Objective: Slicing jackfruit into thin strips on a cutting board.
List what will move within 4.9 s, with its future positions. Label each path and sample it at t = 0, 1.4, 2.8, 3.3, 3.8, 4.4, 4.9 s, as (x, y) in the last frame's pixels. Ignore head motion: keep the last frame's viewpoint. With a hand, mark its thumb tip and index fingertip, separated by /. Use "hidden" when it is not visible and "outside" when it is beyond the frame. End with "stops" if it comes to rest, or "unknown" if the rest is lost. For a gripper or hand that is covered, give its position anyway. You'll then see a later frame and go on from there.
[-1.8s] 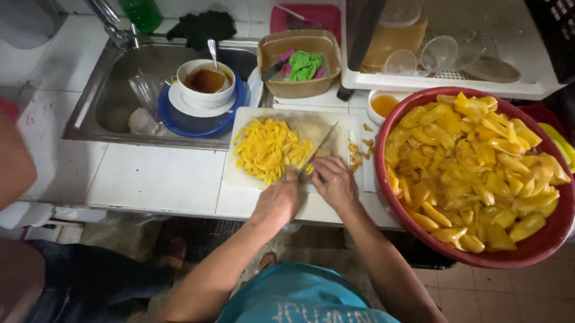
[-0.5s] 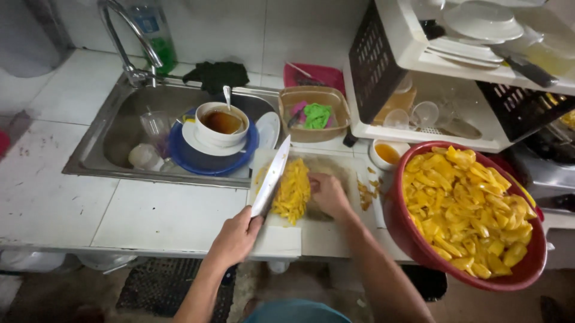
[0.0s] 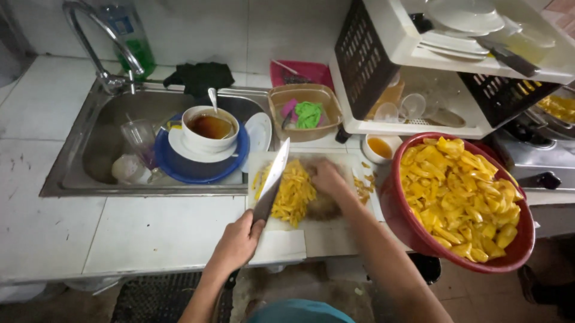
large kitchen knife: (271, 182) (332, 198) (331, 196) (339, 182) (339, 174) (344, 173) (352, 176)
yellow jackfruit piece: hidden (448, 194) (339, 200) (340, 198) stops
left hand: (263, 222)/(255, 223) (319, 222)/(310, 223) (300, 244)/(303, 223) (315, 223)/(310, 212) (325, 209)/(318, 204) (329, 208)/(321, 201) (332, 207)/(328, 201)
right hand: (312, 173)/(303, 164) (463, 186)/(464, 183) (338, 212)/(342, 202) (340, 210)/(344, 202) stops

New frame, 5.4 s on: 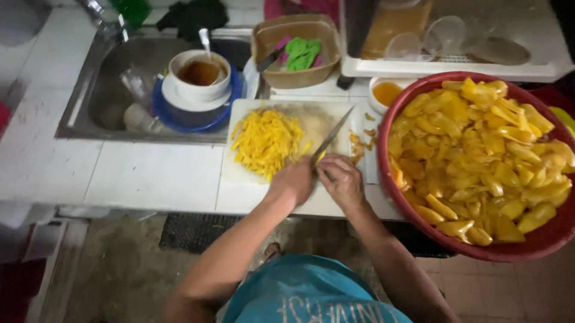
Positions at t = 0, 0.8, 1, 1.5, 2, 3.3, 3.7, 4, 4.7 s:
large kitchen knife: (331, 138) (334, 137) (298, 128) (278, 126) (275, 109) (307, 148) (316, 134) (315, 128) (313, 130)
yellow jackfruit piece: (441, 206) (441, 206) (441, 206) (441, 206) (433, 203) (303, 161) (305, 154) (309, 154) (311, 157)
left hand: (307, 177)/(303, 169) (308, 170)/(304, 164) (283, 166)/(282, 159) (262, 162)/(254, 160) (257, 145)/(253, 135) (283, 194)/(282, 184) (294, 172)/(292, 163) (294, 169)/(292, 165) (291, 171)/(288, 162)
right hand: (320, 169)/(322, 165) (320, 169)/(322, 164) (316, 170)/(319, 165) (297, 162)/(297, 161) (429, 204)/(434, 196) (306, 165)/(310, 156) (308, 164)/(313, 160) (311, 167)/(314, 159) (313, 167)/(316, 160)

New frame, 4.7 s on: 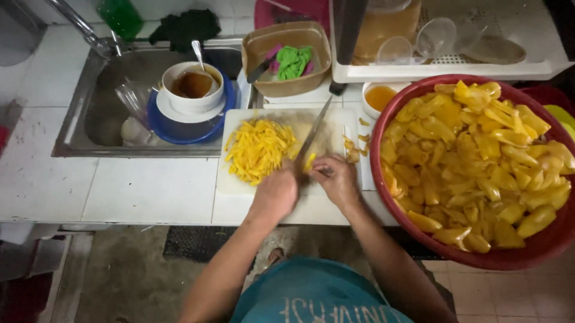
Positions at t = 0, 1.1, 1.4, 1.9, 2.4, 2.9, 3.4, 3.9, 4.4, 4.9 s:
large kitchen knife: (312, 135) (324, 157) (286, 138) (252, 109) (271, 121) (264, 130) (255, 147) (299, 159) (301, 141) (284, 135)
yellow jackfruit piece: hidden hidden hidden hidden hidden (425, 163) (294, 167) (300, 169) (305, 175) (305, 175)
left hand: (290, 177)/(286, 167) (299, 194)/(296, 188) (265, 175)/(263, 171) (242, 152)/(241, 153) (255, 162)/(246, 163) (247, 170)/(242, 174) (242, 181)/(235, 181) (264, 204)/(264, 197) (275, 176)/(269, 171) (266, 181)/(262, 185)
right hand: (311, 172)/(315, 164) (330, 165)/(332, 160) (326, 168)/(328, 160) (311, 184)/(310, 168) (424, 201)/(437, 193) (449, 176)/(446, 160) (308, 184)/(305, 175) (311, 184)/(306, 170) (311, 158)/(311, 155) (338, 141)/(332, 130)

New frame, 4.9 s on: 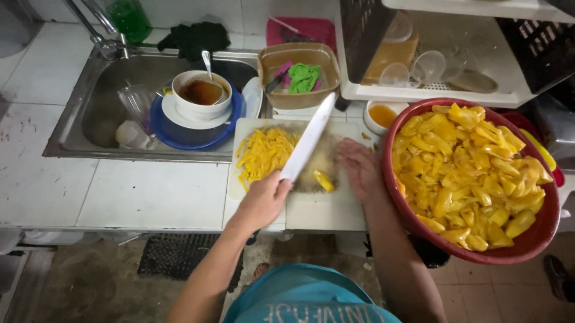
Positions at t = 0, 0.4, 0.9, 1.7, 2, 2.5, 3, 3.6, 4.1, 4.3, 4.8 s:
large kitchen knife: (307, 141) (296, 156) (292, 159) (316, 164) (324, 154) (322, 158) (325, 157) (328, 157) (331, 141) (330, 154) (336, 141)
yellow jackfruit piece: (323, 180) (323, 179) (320, 175) (317, 173) (319, 172) (321, 172) (321, 176) (322, 178) (326, 169) (322, 175) (327, 169)
left hand: (290, 183)/(284, 188) (280, 194)/(268, 198) (277, 197)/(267, 202) (289, 208)/(287, 200) (305, 189)/(300, 184) (300, 200)/(296, 190) (306, 196)/(301, 189) (307, 200)/(304, 194) (313, 177)/(308, 175) (307, 192)/(302, 184) (320, 175)/(313, 171)
right hand: (348, 150)/(342, 140) (322, 190)/(324, 176) (337, 175)/(320, 164) (320, 173)/(322, 166) (321, 174)/(322, 168) (323, 175)/(324, 170) stops

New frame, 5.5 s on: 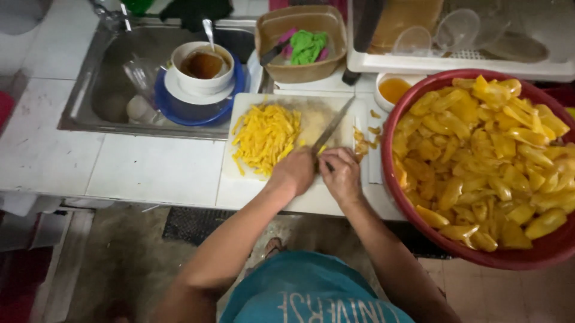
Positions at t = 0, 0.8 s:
large kitchen knife: (332, 127) (333, 138)
left hand: (311, 161)/(308, 155) (300, 173)/(297, 166)

